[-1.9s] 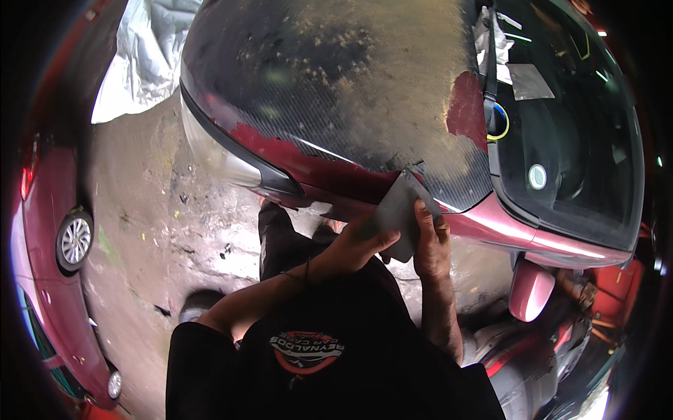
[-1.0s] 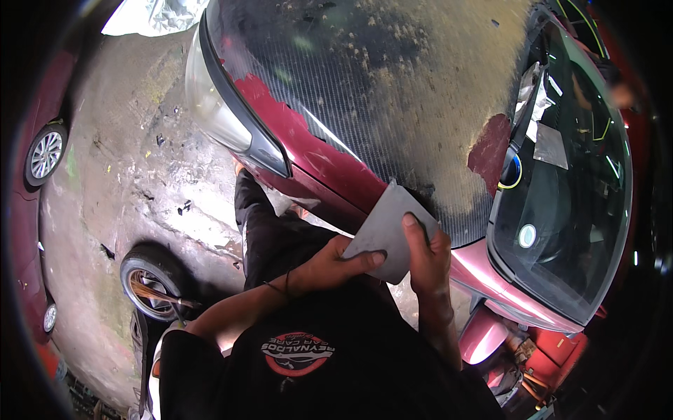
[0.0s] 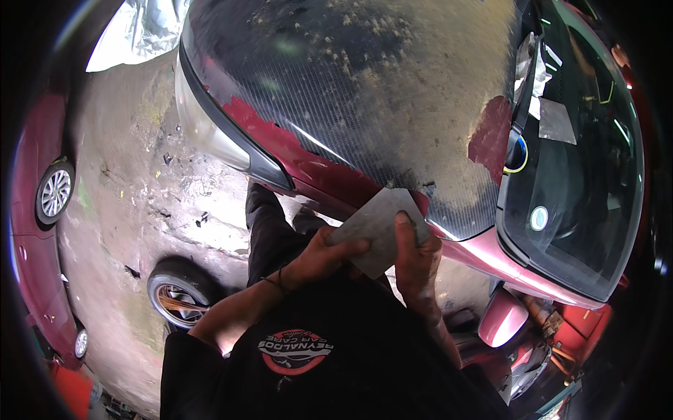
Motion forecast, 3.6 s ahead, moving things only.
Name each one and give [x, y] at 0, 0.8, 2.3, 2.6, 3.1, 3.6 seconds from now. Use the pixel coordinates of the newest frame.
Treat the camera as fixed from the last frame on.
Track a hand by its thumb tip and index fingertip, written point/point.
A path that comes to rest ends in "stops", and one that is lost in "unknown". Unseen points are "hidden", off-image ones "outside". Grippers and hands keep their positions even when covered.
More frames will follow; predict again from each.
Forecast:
flat metal scraper plate: [381, 230] [357, 202] [367, 204] [381, 206] [363, 215] [366, 209]
left hand: [364, 243]/[367, 252] [334, 219]/[343, 213] [359, 198]/[362, 203] [370, 200]/[386, 194] [343, 215]/[352, 215] [349, 209]/[359, 211]
right hand: [402, 216]/[389, 222] [386, 197]/[371, 205] [395, 207]/[373, 205] [405, 205]/[392, 208] [392, 216]/[365, 215] [395, 209]/[365, 219]

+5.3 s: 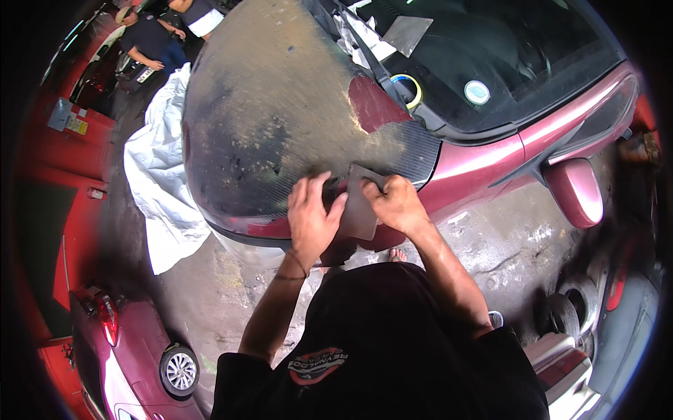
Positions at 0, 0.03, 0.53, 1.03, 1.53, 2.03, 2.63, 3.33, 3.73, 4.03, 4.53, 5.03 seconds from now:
flat metal scraper plate: [362, 202] [363, 201] [429, 206] [442, 210] [439, 215] [429, 219] [400, 270] [358, 246] [338, 259] [311, 263] [270, 253] [273, 243]
left hand: [340, 195]/[329, 177] [345, 191]/[331, 170] [353, 179]/[349, 170] [342, 171]/[337, 171] [297, 177]/[284, 165] [346, 187]/[327, 191] [307, 166]/[293, 175] [207, 261]/[205, 266] [213, 284]/[213, 273] [219, 275]/[219, 269] [226, 275]/[229, 275] [221, 279]/[223, 276]
right hand: [366, 181]/[379, 202] [371, 180]/[385, 202] [443, 189]/[443, 214] [457, 196]/[448, 211] [458, 197]/[447, 215] [447, 203]/[437, 220] [422, 262]/[417, 288] [371, 229]/[369, 245] [350, 251]/[349, 261] [319, 261]/[319, 264] [272, 256]/[275, 255] [276, 245]/[280, 244]

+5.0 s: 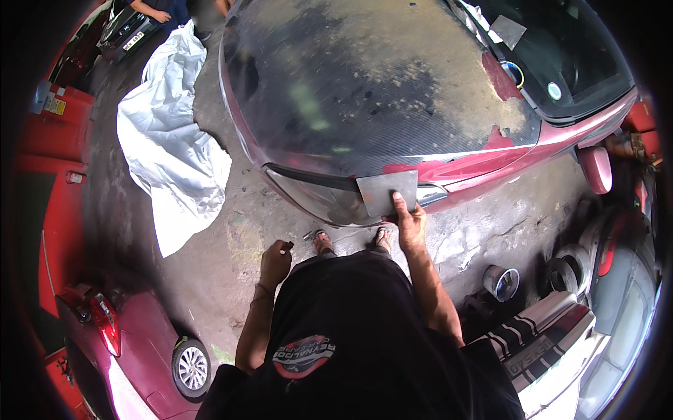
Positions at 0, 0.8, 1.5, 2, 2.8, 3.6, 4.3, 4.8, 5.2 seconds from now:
flat metal scraper plate: [388, 193] [403, 187] [408, 186] [411, 181] [412, 177] [463, 219] [486, 107] [484, 112] [484, 112]
left hand: [291, 248]/[291, 244] [392, 188]/[391, 187] [397, 189]/[396, 190] [401, 183]/[401, 182] [401, 180]/[402, 180] [405, 164]/[406, 152] [424, 158]/[418, 153] [426, 154]/[413, 146] [427, 158]/[410, 144]
right hand: [399, 195]/[393, 195] [416, 186]/[408, 189] [422, 180]/[414, 187] [421, 173]/[414, 182] [422, 171]/[419, 179] [470, 213]/[462, 225] [504, 113]/[494, 118] [416, 178]/[418, 188] [397, 154]/[399, 170]

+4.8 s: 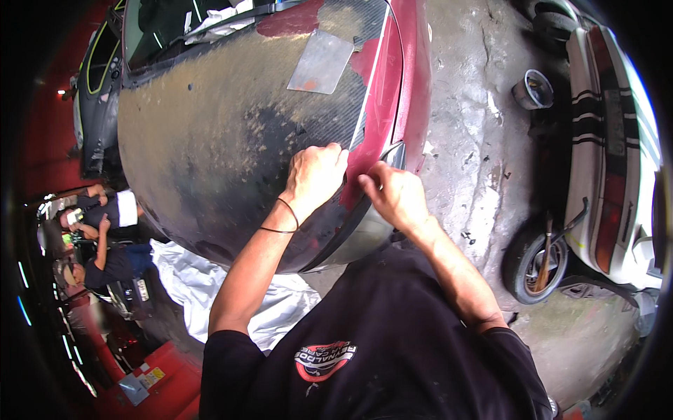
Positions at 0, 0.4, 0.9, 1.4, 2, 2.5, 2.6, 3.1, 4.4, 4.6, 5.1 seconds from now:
flat metal scraper plate: [321, 63] [321, 63] [321, 63] [321, 63] [321, 63] [321, 63] [321, 63] [321, 63] [300, 104] [295, 121] [288, 240]
left hand: [344, 153]/[332, 161] [349, 155]/[328, 163] [353, 145]/[341, 152] [345, 152]/[335, 157] [274, 197]/[266, 187] [325, 250]/[319, 244] [336, 252]/[333, 249] [341, 157]/[349, 143] [331, 76]/[342, 51] [322, 105]/[332, 78] [292, 194]/[284, 169]
right hand: [364, 176]/[377, 175] [334, 179]/[352, 181] [350, 168]/[360, 167] [327, 194]/[340, 194] [328, 193]/[338, 195] [434, 242]/[443, 241] [437, 230]/[445, 230] [380, 130]/[396, 135] [408, 213]/[415, 209] [457, 228]/[462, 232] [357, 180]/[365, 181]

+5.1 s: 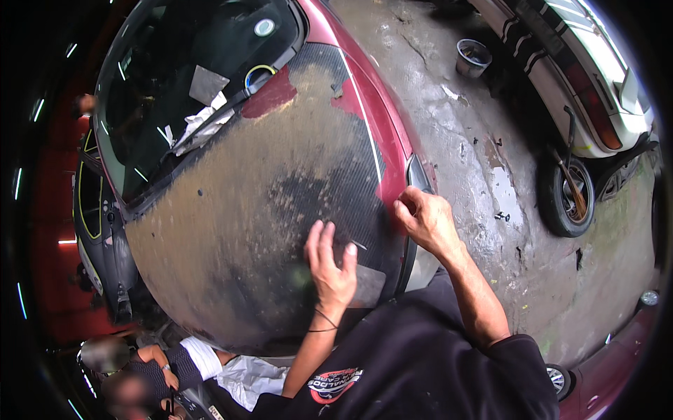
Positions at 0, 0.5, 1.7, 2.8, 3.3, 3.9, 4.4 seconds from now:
flat metal scraper plate: [365, 287] [365, 287] [380, 303] [458, 257] [491, 195] [437, 212] [405, 188]
left hand: [350, 243]/[331, 223] [380, 260]/[373, 243] [333, 334]/[329, 330] [438, 243]/[404, 191] [428, 267]/[426, 266] [423, 232]/[428, 224] [405, 199]/[406, 197]
right hand: [400, 201]/[405, 201] [417, 241]/[406, 242] [403, 299]/[410, 291] [467, 241]/[462, 249] [491, 188]/[481, 190] [445, 178]/[437, 185] [408, 169]/[407, 179]

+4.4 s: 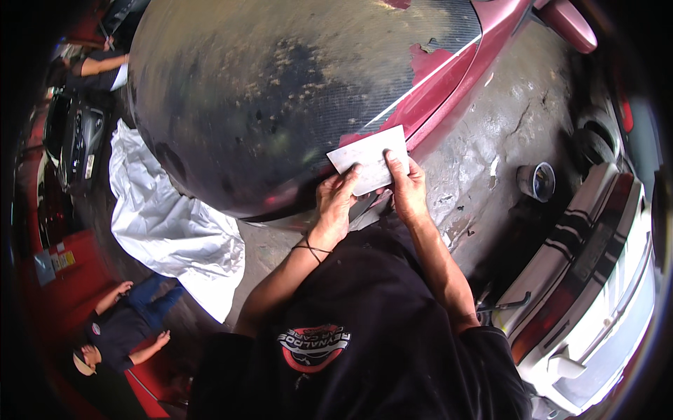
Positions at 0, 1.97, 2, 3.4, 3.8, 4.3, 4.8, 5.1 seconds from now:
flat metal scraper plate: [369, 161] [386, 147] [387, 146] [380, 149] [383, 151] [384, 142] [383, 148] [383, 130]
left hand: [358, 167]/[362, 166] [384, 149]/[392, 155] [384, 148]/[392, 155] [368, 157]/[383, 163] [368, 157]/[385, 161] [374, 149]/[382, 150] [369, 150]/[376, 153] [353, 139]/[363, 146]
right hand: [391, 154]/[381, 158] [405, 128]/[401, 144] [405, 128]/[401, 144] [398, 136]/[393, 156] [399, 132]/[397, 152] [404, 131]/[405, 146] [400, 128]/[402, 146] [428, 101]/[427, 118]

